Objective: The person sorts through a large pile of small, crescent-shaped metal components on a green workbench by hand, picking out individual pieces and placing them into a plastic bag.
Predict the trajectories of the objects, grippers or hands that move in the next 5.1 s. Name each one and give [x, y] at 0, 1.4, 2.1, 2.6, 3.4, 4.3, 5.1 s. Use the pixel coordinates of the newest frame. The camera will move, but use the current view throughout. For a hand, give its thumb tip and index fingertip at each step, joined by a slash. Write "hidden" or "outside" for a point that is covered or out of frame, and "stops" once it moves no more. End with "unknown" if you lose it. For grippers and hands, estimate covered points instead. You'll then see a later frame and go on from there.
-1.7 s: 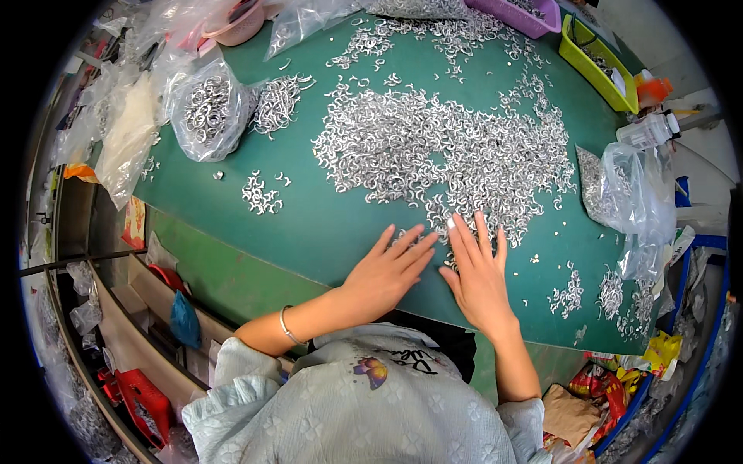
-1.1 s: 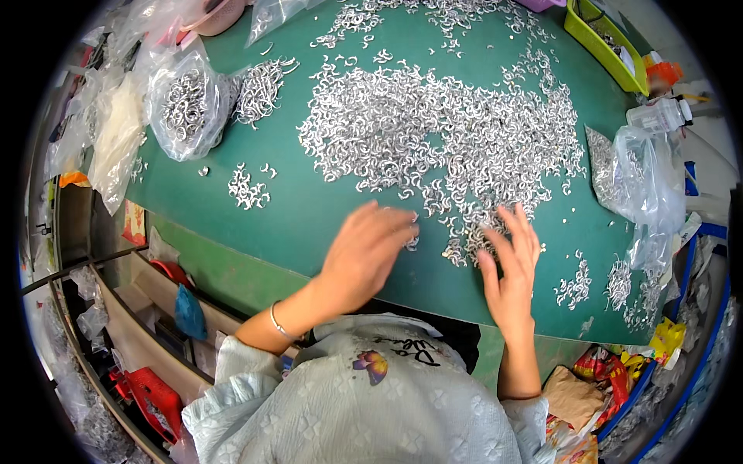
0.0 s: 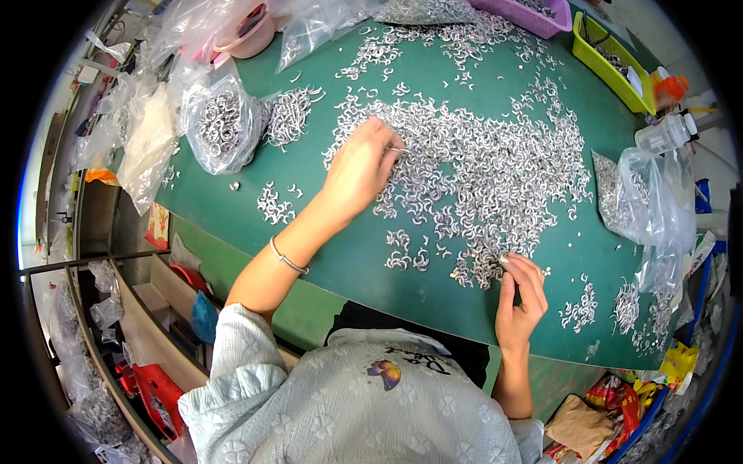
thin curved metal piece: [397, 150] [405, 113] [338, 109] hidden hidden hidden hidden
left hand: [393, 152]/[399, 141] [397, 117]/[401, 112] [322, 113]/[326, 104] [205, 139]/[183, 142] [228, 126]/[218, 133] [230, 112]/[222, 128] [401, 243]/[416, 208]
right hand: [506, 274]/[505, 264] [505, 268]/[503, 259] [512, 266]/[508, 258] [512, 264]/[508, 256] [509, 262]/[506, 254] [513, 261]/[508, 254] [501, 274]/[513, 244]

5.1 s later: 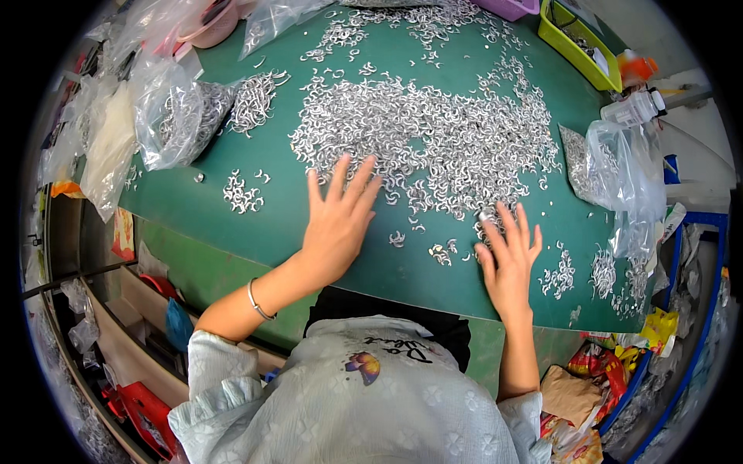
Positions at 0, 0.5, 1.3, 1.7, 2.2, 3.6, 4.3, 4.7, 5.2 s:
left hand: [372, 223]/[387, 185] [393, 224]/[404, 202] [435, 202]/[438, 198] [478, 240]/[483, 235] [383, 134]/[390, 109] [395, 254]/[422, 214] [395, 163]/[406, 132] [395, 212]/[401, 201] [445, 234]/[452, 246]
right hand: [477, 247]/[487, 216] [440, 258]/[443, 218] [494, 240]/[501, 226] [472, 249]/[479, 241] [598, 273]/[600, 273] [422, 262]/[424, 227] [461, 162]/[472, 138] [452, 233]/[458, 204] [467, 254]/[466, 230]

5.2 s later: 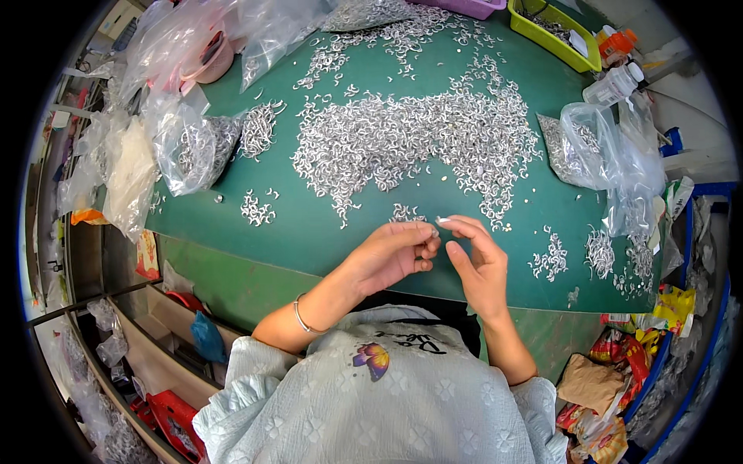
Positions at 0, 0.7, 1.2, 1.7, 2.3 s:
small crescent-shaped metal piece: [434, 233] [457, 237] hidden hidden hidden
left hand: [425, 227]/[432, 237] [421, 238]/[436, 239] [404, 237]/[417, 234] [416, 244]/[428, 238] [389, 235]/[402, 204]
right hand: [447, 243]/[444, 223] [458, 244]/[459, 240] [469, 209]/[456, 205] [482, 50]/[472, 41] [430, 244]/[436, 205]

